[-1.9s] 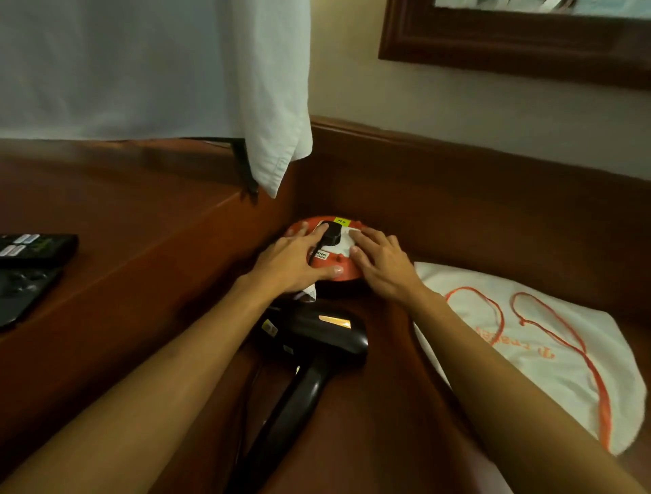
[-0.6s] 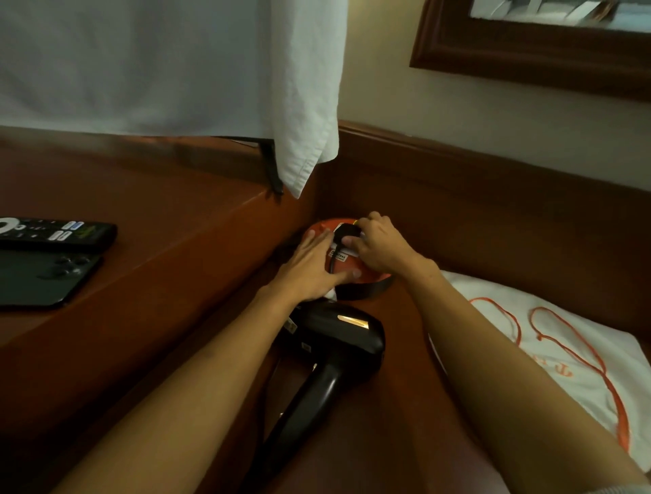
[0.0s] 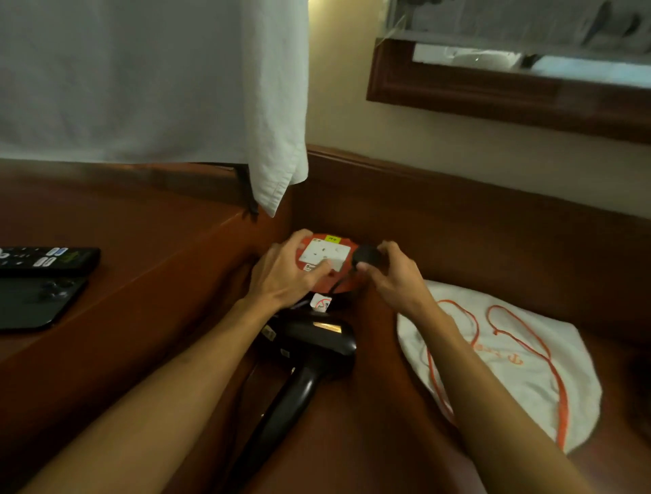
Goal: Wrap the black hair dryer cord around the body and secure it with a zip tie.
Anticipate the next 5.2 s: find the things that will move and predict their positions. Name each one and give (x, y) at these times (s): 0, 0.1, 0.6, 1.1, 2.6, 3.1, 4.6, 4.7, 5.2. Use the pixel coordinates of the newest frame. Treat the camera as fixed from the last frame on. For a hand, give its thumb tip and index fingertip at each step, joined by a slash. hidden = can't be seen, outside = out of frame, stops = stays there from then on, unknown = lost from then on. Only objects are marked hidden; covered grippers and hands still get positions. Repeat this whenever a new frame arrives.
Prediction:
black hair dryer: (310, 351) (310, 351) (299, 360) (366, 320) (423, 377) (413, 391) (391, 444) (390, 438) (392, 410)
black power cord with plug: (242, 392) (239, 395) (242, 420) (246, 453) (231, 459) outside outside outside outside
left hand: (331, 261)/(312, 232) (329, 257)/(313, 235) (318, 421)/(291, 358) (393, 385)/(369, 321) outside outside outside/(462, 458) (470, 492)/(463, 455) (462, 441)/(455, 409)
right hand: (359, 266)/(375, 254) (372, 288)/(391, 291) (398, 350)/(414, 334) outside/(560, 479) (493, 492)/(500, 427) outside/(507, 451) outside/(488, 493) outside/(522, 488) outside

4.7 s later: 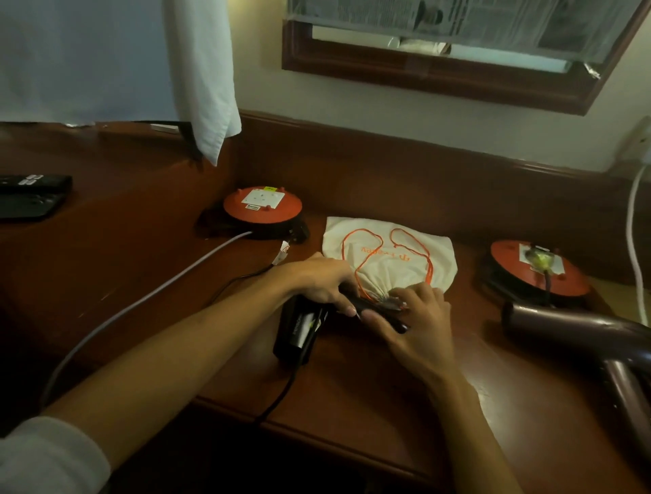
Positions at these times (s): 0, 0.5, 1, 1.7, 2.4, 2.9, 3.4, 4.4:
black hair dryer: (315, 311) (316, 292) (322, 300) (329, 327) (340, 338) (322, 326) (321, 323) (311, 312)
black power cord with plug: (285, 390) (338, 337) (394, 332) (468, 362) (479, 360) (373, 340) (381, 327) (350, 338)
left hand: (356, 311)/(357, 300) (351, 283)/(351, 273) (350, 284)/(353, 275) (364, 323)/(362, 304) (382, 334)/(374, 311) (354, 318)/(339, 312) (356, 306)/(342, 301) (337, 294)/(342, 286)
right hand: (367, 313)/(386, 303) (335, 350)/(339, 360) (396, 337)/(403, 357) (426, 311)/(420, 320) (399, 319)/(389, 336) (379, 353)/(360, 321) (374, 351)/(359, 317) (364, 351)/(346, 334)

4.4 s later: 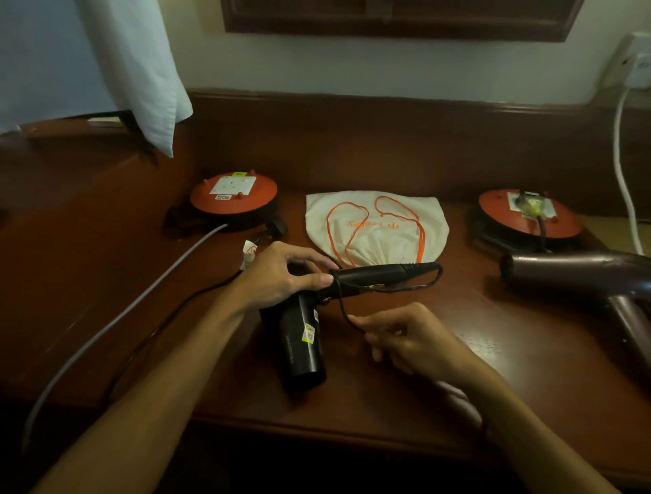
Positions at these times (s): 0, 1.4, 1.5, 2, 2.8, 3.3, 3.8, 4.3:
black hair dryer: (305, 300) (334, 344) (331, 340) (309, 320) (309, 362) (303, 362) (312, 364) (313, 339)
black power cord with plug: (351, 321) (454, 360) (449, 324) (417, 318) (406, 359) (422, 345) (400, 329) (378, 339)
left hand: (330, 277)/(334, 267) (370, 316)/(379, 304) (367, 315)/(375, 300) (338, 293)/(348, 283) (341, 336)/(353, 317) (347, 340)/(359, 314) (361, 333)/(376, 317) (354, 301)/(365, 294)
right hand: (368, 332)/(347, 318) (417, 315)/(426, 329) (421, 299)/(438, 314) (407, 317)/(417, 338) (357, 330)/(380, 334) (366, 323)/(361, 334) (396, 329)/(422, 342) (383, 350)/(365, 361)

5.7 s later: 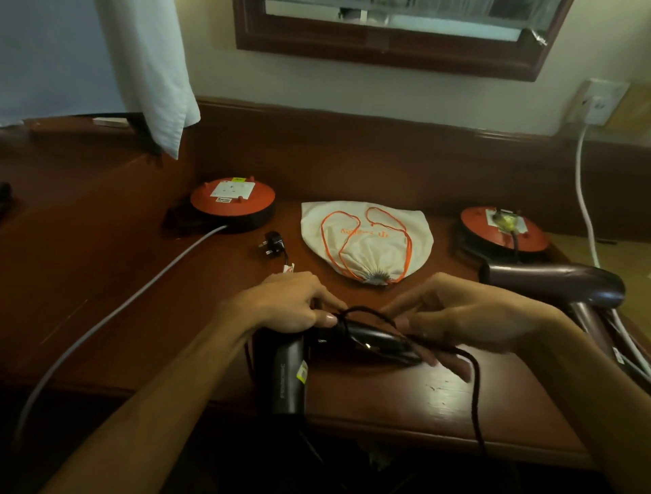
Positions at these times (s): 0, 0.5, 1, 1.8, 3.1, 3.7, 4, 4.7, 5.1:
black hair dryer: (295, 341) (273, 323) (287, 353) (296, 356) (295, 345) (299, 357) (298, 359) (308, 357) (308, 340)
black power cord with plug: (402, 331) (346, 363) (352, 340) (384, 345) (357, 335) (364, 340) (369, 339) (385, 336) (387, 320)
left hand: (338, 314)/(352, 302) (309, 302)/(323, 293) (326, 328)/(336, 317) (356, 333)/(356, 305) (361, 331)/(359, 306) (361, 350)/(361, 321) (371, 363)/(364, 324) (388, 351)/(385, 313) (380, 323)/(376, 291)
right hand: (402, 322)/(375, 324) (367, 387)/(336, 361) (353, 325)/(359, 333) (361, 304)/(357, 315) (369, 357)/(351, 324) (375, 342)/(384, 349) (369, 322)/(383, 328) (387, 317)/(405, 318) (404, 323)/(389, 330)

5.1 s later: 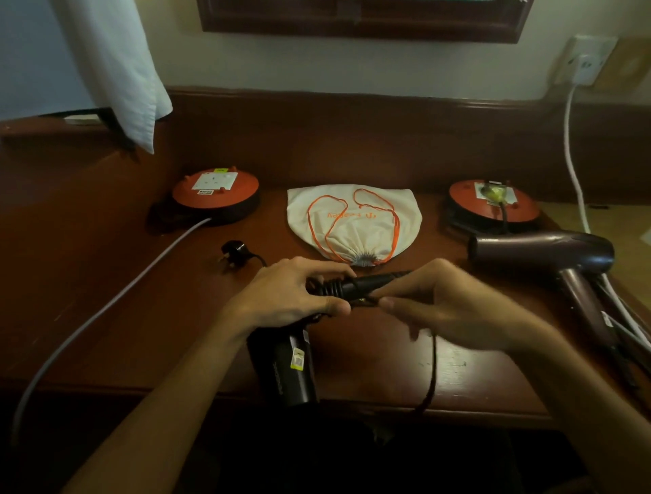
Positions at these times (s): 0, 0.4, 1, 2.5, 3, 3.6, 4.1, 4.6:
black hair dryer: (290, 326) (284, 324) (280, 327) (289, 317) (289, 298) (288, 299) (277, 297) (269, 305)
black power cord with plug: (366, 299) (351, 316) (350, 301) (355, 282) (348, 271) (345, 290) (339, 275) (339, 281)
left hand: (360, 304)/(358, 272) (351, 292)/(349, 274) (349, 319)/(344, 286) (359, 307)/(358, 261) (340, 266)/(350, 249) (343, 255)/(346, 253) (329, 272)/(332, 248) (331, 288)/(331, 264)
right hand: (383, 301)/(368, 310) (356, 331)/(347, 341) (353, 319)/(355, 317) (374, 253)/(377, 261) (362, 294)/(335, 285) (356, 308)/(357, 318) (342, 291)/(359, 309) (350, 281)/(352, 287)

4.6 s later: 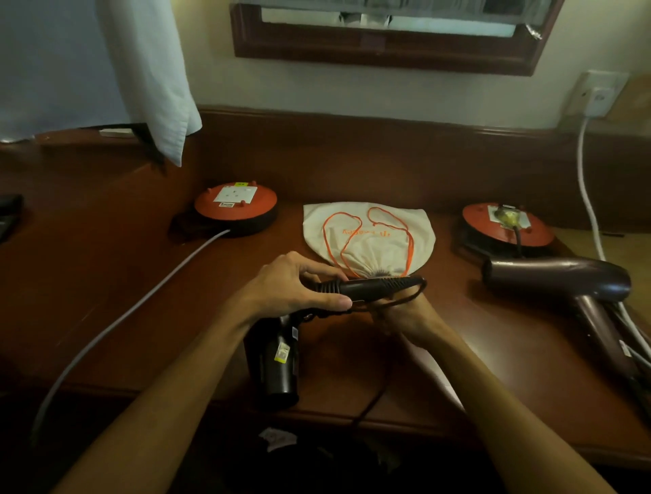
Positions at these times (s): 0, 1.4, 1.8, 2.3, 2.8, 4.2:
black hair dryer: (290, 318) (305, 348) (302, 328) (298, 324) (300, 346) (309, 348)
black power cord with plug: (356, 297) (372, 320) (379, 299) (366, 315) (363, 323) (391, 327)
left hand: (351, 303)/(350, 281) (371, 351)/(376, 306) (375, 317)/(367, 279) (373, 301)/(367, 283) (373, 356)/(383, 309) (386, 350)/(392, 298)
right hand: (367, 298)/(369, 304) (382, 310)/(402, 319) (410, 291)/(388, 295) (375, 339)/(384, 359) (385, 326)/(384, 332) (401, 309)/(388, 291)

